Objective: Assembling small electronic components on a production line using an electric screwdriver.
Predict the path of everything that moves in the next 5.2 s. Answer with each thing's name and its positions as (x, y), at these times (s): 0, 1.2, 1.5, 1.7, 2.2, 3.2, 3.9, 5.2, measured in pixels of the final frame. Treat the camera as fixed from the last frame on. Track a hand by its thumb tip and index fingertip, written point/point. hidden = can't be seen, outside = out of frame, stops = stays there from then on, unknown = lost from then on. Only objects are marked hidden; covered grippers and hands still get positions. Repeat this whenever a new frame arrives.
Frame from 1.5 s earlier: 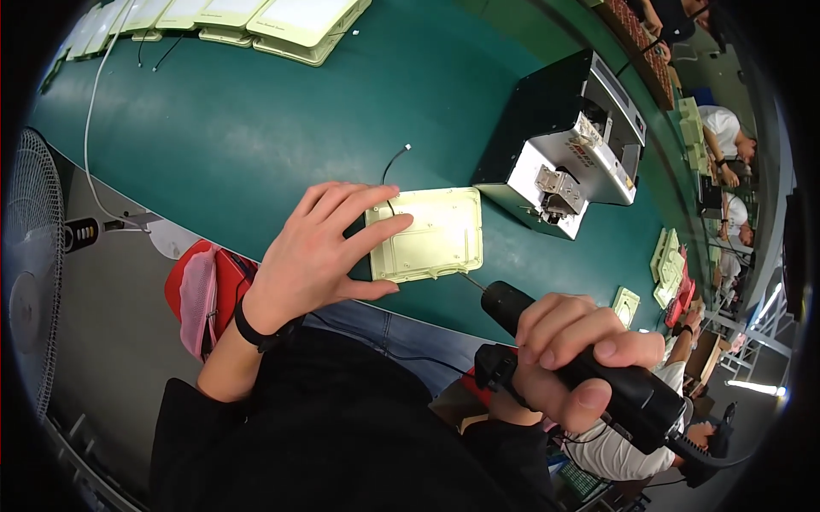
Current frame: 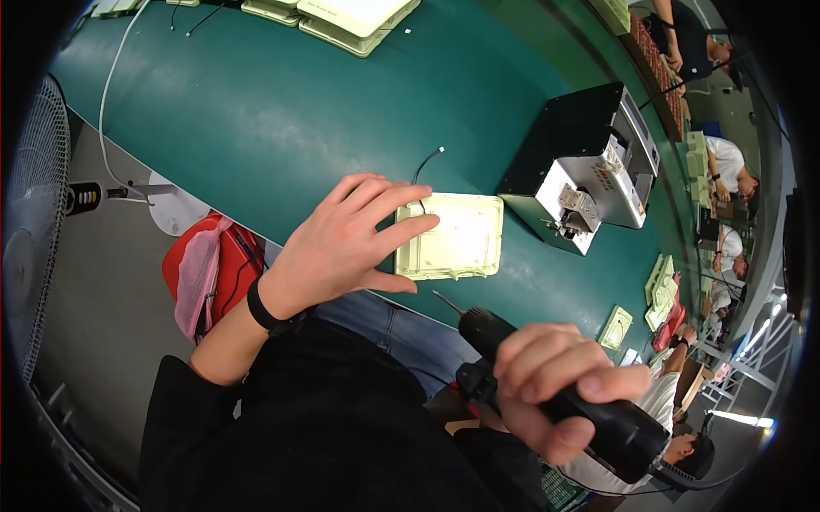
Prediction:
black electric screwdriver: (568, 394) (597, 431) (594, 430) (603, 442) (606, 500) (688, 300) (641, 309) (636, 281)
pale green lamp housing with wire: (448, 236) (435, 204) (434, 42) (448, 43) (438, 44) stops
pale green lamp housing with wire: (615, 328) (615, 328) (615, 328) (615, 328) (615, 323) (495, 276) (493, 276) (487, 276)
left hand: (405, 283)/(433, 220) (386, 254)/(427, 211) (405, 67)/(430, 37) (435, 81)/(456, 49) (587, 342)/(614, 334) (456, 323)/(484, 299) stops
right hand: (579, 433)/(603, 384) (602, 460)/(606, 403) (597, 448)/(593, 405) (604, 459)/(602, 428) outside/(604, 497) (714, 287)/(709, 267) (654, 296)/(652, 285) (658, 274)/(655, 252)

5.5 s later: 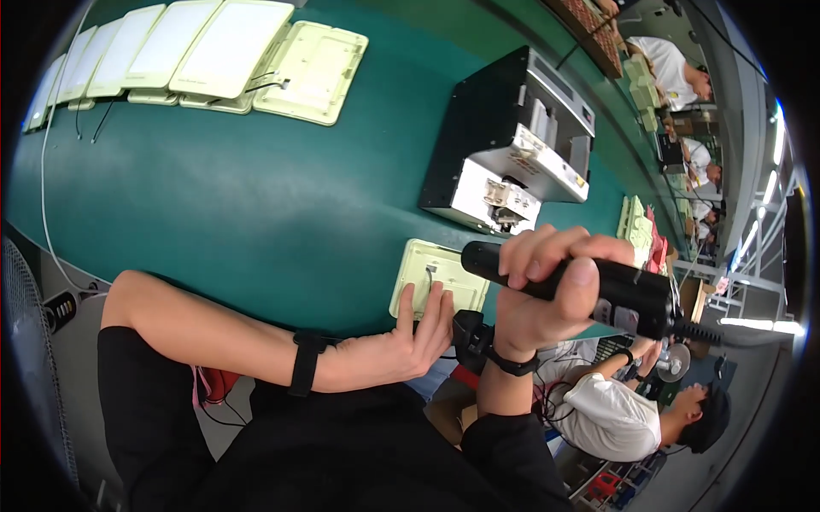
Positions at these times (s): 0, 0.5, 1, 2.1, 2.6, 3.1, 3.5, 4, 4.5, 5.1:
black electric screwdriver: (573, 282) (667, 354) (655, 315) (597, 337) (594, 337) (591, 337) (635, 271) (543, 330) (533, 335) (529, 334)
left hand: (422, 341)/(436, 309) (408, 333)/(424, 305) (412, 334)/(434, 305) (410, 337)/(435, 305) (410, 337)/(435, 305) (408, 342)/(443, 310) (416, 338)/(448, 304) (416, 341)/(430, 309) (412, 341)/(411, 313) (415, 335)/(432, 302)
right hand: (583, 261)/(582, 241) (659, 327)/(667, 296) (688, 305)/(690, 282) (610, 328)/(613, 307) (612, 330)/(611, 309) (613, 332)/(610, 308) (680, 242)/(666, 215) (565, 336)/(564, 284) (538, 339)/(544, 299) (534, 334)/(536, 291)

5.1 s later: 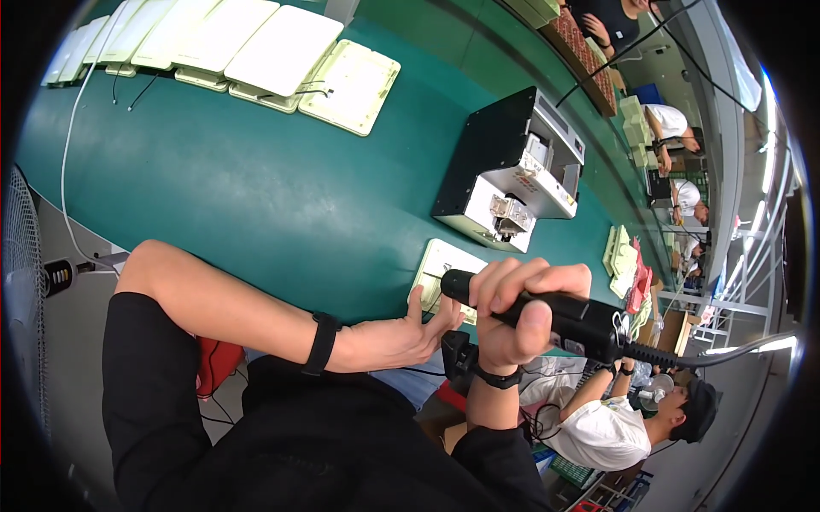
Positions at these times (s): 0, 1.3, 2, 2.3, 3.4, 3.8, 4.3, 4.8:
black electric screwdriver: (538, 311) (574, 354) (613, 356) (627, 250) (548, 354) (552, 352) (577, 381) (573, 374)
pale green lamp housing with wire: (451, 280) (465, 277) (464, 278) (459, 277) (460, 273) (457, 277) (376, 194) (361, 81)
left hand: (422, 337)/(440, 307) (423, 296)/(432, 271) (425, 282)/(440, 263) (418, 276)/(427, 264) (423, 275)/(429, 263) (420, 297)/(436, 267) (330, 175)/(320, 192) (296, 102)/(311, 108)
right hand: (544, 308)/(543, 280) (588, 355)/(586, 338) (647, 367)/(646, 332) (663, 235)/(649, 219) (555, 361)/(553, 331) (558, 357)/(553, 326) (608, 383)/(596, 364) (592, 370)/(580, 354)

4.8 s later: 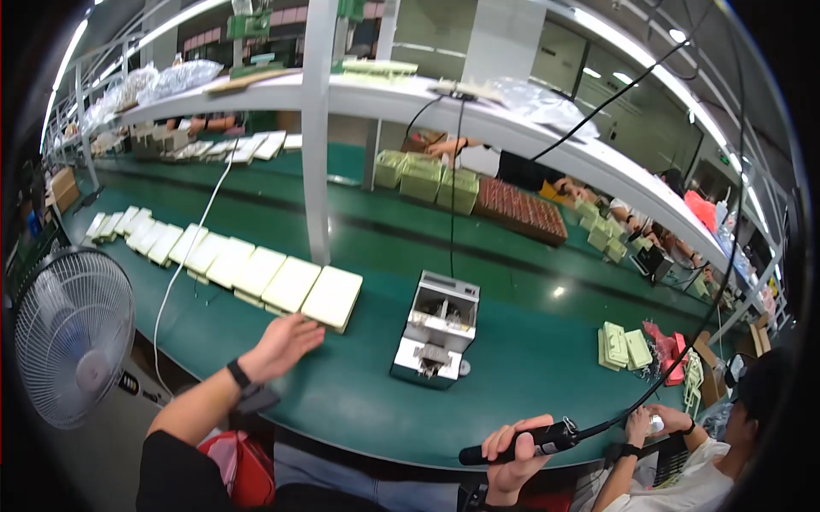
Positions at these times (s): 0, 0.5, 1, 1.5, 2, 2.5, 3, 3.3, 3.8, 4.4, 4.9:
black electric screwdriver: (520, 445) (516, 418) (512, 420) (563, 381) (477, 425) (449, 407) (452, 408) (456, 406) (498, 424) (419, 399) (420, 396)
pale green lamp housing with wire: (381, 65) (381, 65) (380, 67) (379, 179) (392, 435) stops
left hand: (301, 313)/(312, 317) (379, 195)/(386, 192) (355, 73)/(354, 66) (320, 154)/(326, 164) (379, 415)/(380, 403) (388, 445)/(404, 417) (387, 445)/(404, 417) (393, 441)/(408, 416) (412, 409)/(409, 400) (376, 405)/(380, 396) (376, 423)/(383, 410)
right hand: (531, 434)/(527, 429) (493, 409)/(505, 406) (515, 436)/(500, 395) (572, 470)/(541, 431) (512, 450)/(483, 413) (474, 436)/(451, 395) (481, 438)/(458, 390) (493, 433)/(460, 387) (561, 456)/(518, 391) (450, 428)/(426, 379) (450, 420)/(425, 375)

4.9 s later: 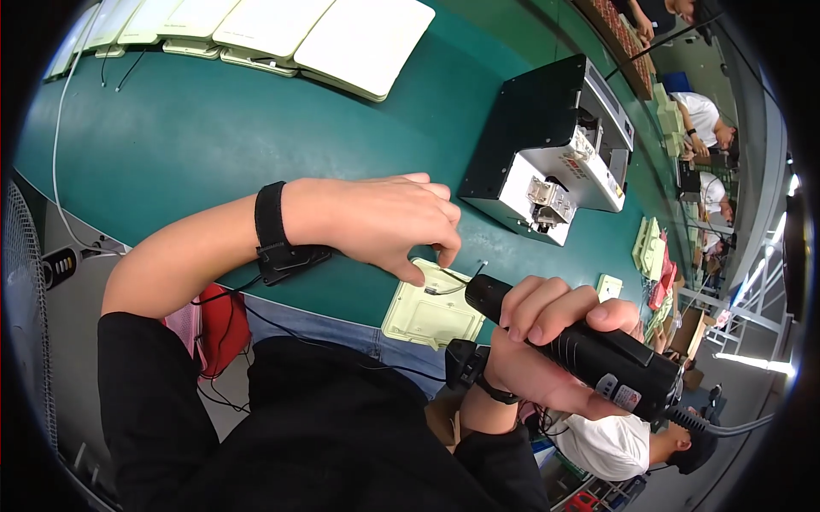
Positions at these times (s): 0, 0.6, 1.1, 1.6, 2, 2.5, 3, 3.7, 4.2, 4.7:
black electric screwdriver: (577, 344) (579, 349) (602, 394) (588, 391) (589, 390) (585, 400) (591, 395) (611, 447) (557, 425) (527, 412)
pale green lamp housing with wire: (436, 306) (438, 305) (437, 309) (437, 309) (437, 309) (437, 309) (439, 313) (471, 329) (457, 314) (448, 314)
left hand: (417, 283)/(431, 261) (431, 282)/(440, 263) (444, 261)/(446, 250) (430, 263)/(433, 255) (427, 261)/(427, 254) (582, 124)/(592, 116) (458, 324)/(484, 303) (606, 180)/(619, 179) (423, 266)/(424, 250) (420, 275)/(422, 259)
right hand: (624, 430)/(602, 313) (627, 426)/(601, 308) (631, 456)/(626, 372) (605, 451)/(599, 364) (603, 449)/(606, 365) (595, 457)/(605, 370) (603, 448)/(605, 363) (616, 510)/(652, 451) (581, 488)/(569, 406) (556, 494)/(547, 393)

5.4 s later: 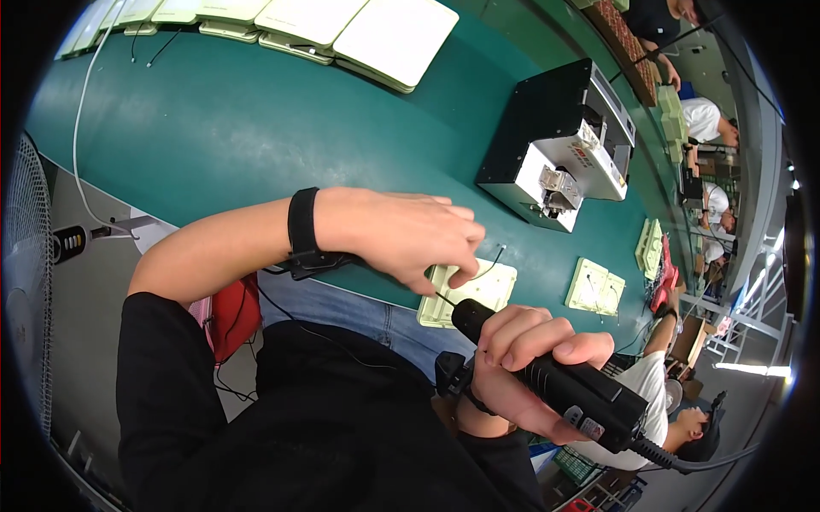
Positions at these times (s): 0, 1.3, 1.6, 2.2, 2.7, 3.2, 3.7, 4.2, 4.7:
black electric screwdriver: (551, 374) (577, 405) (576, 401) (587, 385) (601, 406) (561, 425) (549, 419) (569, 390) (602, 404)
pale green lamp housing with wire: (468, 293) (482, 299) (479, 297) (477, 305) (482, 306) (483, 313) (468, 291) (473, 270) (486, 273)
left hand: (437, 294)/(449, 278) (427, 270)/(429, 267) (427, 273)/(422, 266) (617, 106)/(601, 89) (488, 314)/(498, 303) (614, 155)/(645, 136) (430, 337)/(493, 289) (444, 322)/(503, 264) (463, 318)/(483, 300)
right hand: (586, 450)/(567, 350) (584, 460)/(585, 389) (584, 457)/(590, 377) (593, 444)/(602, 351) (627, 458)/(634, 380) (575, 486)/(578, 410) (558, 481)/(561, 405) (585, 452)/(596, 359) (613, 466)/(637, 384)

